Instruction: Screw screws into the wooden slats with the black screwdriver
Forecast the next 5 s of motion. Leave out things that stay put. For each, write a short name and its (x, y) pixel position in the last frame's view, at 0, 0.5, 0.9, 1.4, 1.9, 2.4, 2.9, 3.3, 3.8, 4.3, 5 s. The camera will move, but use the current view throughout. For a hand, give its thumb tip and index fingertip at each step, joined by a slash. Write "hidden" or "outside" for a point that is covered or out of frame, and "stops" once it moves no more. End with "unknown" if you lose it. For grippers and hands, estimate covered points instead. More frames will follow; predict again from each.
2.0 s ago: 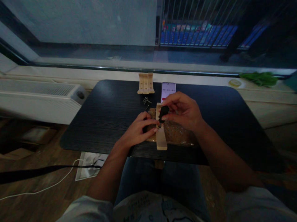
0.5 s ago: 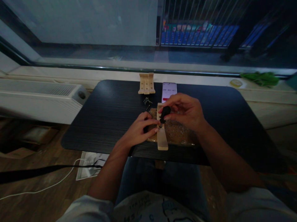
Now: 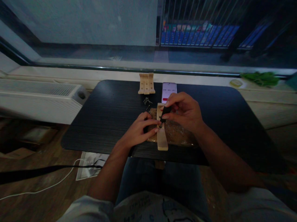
right hand: (161, 119)/(164, 107) (160, 117)/(161, 109) (164, 120)/(158, 108) (163, 117)/(157, 105) (162, 118)/(159, 107) (161, 119)/(162, 107) (158, 119)/(164, 108) (159, 121)/(157, 111) (163, 118)/(157, 108) (162, 120)/(161, 108) (163, 122)/(160, 112)

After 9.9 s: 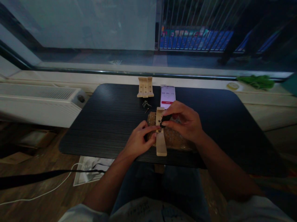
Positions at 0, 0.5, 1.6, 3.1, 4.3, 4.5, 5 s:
right hand: (161, 124)/(161, 115) (166, 124)/(157, 115) (161, 125)/(161, 117) (160, 123)/(160, 117) (159, 128)/(161, 116) (159, 124)/(162, 114) (167, 124)/(158, 116)

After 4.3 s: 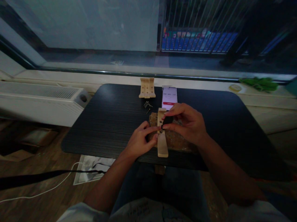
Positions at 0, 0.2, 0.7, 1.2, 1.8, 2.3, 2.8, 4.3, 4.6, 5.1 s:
right hand: (161, 129)/(163, 117) (161, 125)/(164, 114) (169, 125)/(161, 117) (165, 124)/(163, 114) (163, 124)/(167, 113) (169, 123)/(162, 115) (166, 125)/(164, 114) (169, 124)/(160, 116) (167, 124)/(159, 112) (164, 124)/(162, 114)

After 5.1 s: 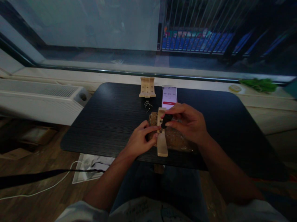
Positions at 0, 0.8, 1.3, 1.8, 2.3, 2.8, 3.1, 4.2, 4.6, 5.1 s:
black screwdriver: (166, 120) (166, 118) (174, 114) (190, 102) (193, 103) (192, 105) (193, 105) (201, 105) (209, 105) (196, 98)
wooden slat with two holes: (143, 88) (143, 88) (143, 88) (143, 88) (143, 88) (143, 88) (144, 86) (143, 80) (157, 87) (176, 114)
left hand: (156, 134)/(161, 128) (156, 133)/(161, 128) (153, 131)/(160, 126) (151, 131)/(159, 125) (145, 121)/(149, 121) (139, 95)/(138, 94) (142, 94)/(142, 93) (142, 94)/(140, 92) (150, 109)/(148, 106) (168, 141)/(169, 137)
right hand: (164, 124)/(162, 114) (162, 120)/(165, 113) (172, 115)/(178, 97) (197, 96)/(199, 91) (199, 98)/(200, 95) (198, 99)/(200, 97) (200, 99)/(201, 96) (207, 96)/(206, 95) (205, 95)/(204, 91) (179, 98)/(182, 98)

